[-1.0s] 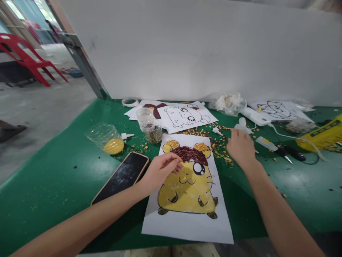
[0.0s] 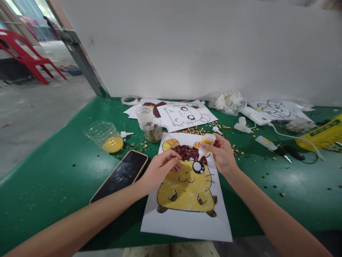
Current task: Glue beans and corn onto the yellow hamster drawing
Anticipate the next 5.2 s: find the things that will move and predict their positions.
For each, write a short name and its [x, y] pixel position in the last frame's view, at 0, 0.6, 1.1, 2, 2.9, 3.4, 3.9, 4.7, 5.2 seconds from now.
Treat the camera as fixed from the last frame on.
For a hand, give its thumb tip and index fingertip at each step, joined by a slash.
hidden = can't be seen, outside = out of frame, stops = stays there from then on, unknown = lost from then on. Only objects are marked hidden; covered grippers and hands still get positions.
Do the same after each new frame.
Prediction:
small glue bottle with yellow label: [206, 144] [207, 140] [201, 145] [196, 148] [213, 140] [202, 147] [212, 144] [199, 155] [199, 156]
left hand: [179, 158]/[182, 160] [177, 154]/[177, 167] [175, 153]/[178, 159] stops
right hand: [200, 146]/[205, 143] [208, 136]/[201, 133] [196, 151]/[196, 143] [196, 151]/[189, 138] [207, 138]/[207, 137] [197, 157]/[195, 142] [207, 146]/[214, 143] [199, 159]/[197, 155] [200, 161]/[196, 156]

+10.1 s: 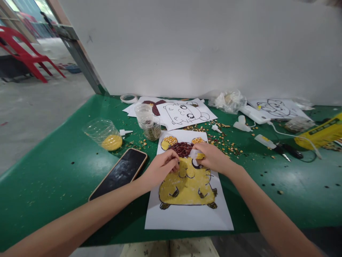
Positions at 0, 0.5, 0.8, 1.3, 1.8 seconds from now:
left hand: [178, 160]/[179, 162] [178, 160]/[180, 163] [177, 160]/[180, 164] [186, 188]/[191, 187] [187, 186]/[190, 186]

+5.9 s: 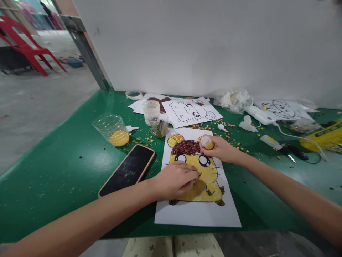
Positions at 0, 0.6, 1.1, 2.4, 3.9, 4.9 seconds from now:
small glue bottle with yellow label: [207, 143] [204, 145] [203, 146] [203, 162] [210, 154] [163, 86]
left hand: [195, 181]/[199, 181] [188, 157]/[192, 160] [190, 156]/[191, 162] [185, 159]/[189, 165] [187, 160]/[188, 162] [188, 158]/[188, 164]
right hand: [202, 150]/[205, 150] [193, 153]/[198, 150] [191, 154]/[196, 152] [194, 160]/[192, 158] [198, 152]/[201, 153] [154, 94]/[160, 92]

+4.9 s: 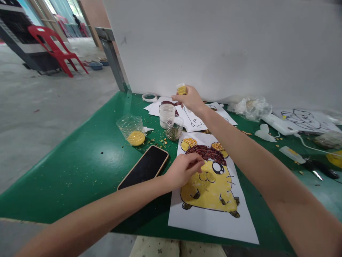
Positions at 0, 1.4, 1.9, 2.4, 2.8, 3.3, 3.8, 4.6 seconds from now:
small glue bottle with yellow label: [182, 91] [219, 159] [218, 160] [253, 136] [231, 150] [216, 173] [217, 169] [224, 171]
left hand: [204, 163]/[203, 169] [203, 156]/[204, 156] [205, 161]/[211, 159] [205, 162]/[201, 160] [209, 172]/[202, 168] [209, 171]/[199, 169] [209, 164]/[206, 168] [207, 161]/[206, 171]
right hand: [173, 98]/[178, 96] [211, 160]/[212, 156] [209, 159]/[208, 156] [241, 136]/[248, 135] [220, 151]/[221, 150] [209, 172]/[206, 172] [209, 167]/[209, 166] [208, 166]/[213, 168]

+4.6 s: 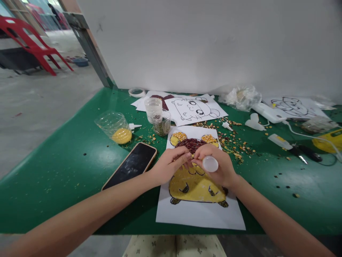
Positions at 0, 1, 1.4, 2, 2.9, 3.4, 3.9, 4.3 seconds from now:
small glue bottle with yellow label: [210, 163] [207, 168] [206, 169] [209, 167] [205, 170] [209, 168] [221, 152] [213, 161]
right hand: [195, 161]/[199, 161] [198, 162]/[198, 163] [197, 164]/[197, 165] [197, 162]/[198, 163] [196, 165]/[196, 167] [198, 162]/[199, 162] [203, 152]/[207, 148] [197, 159]/[202, 156]

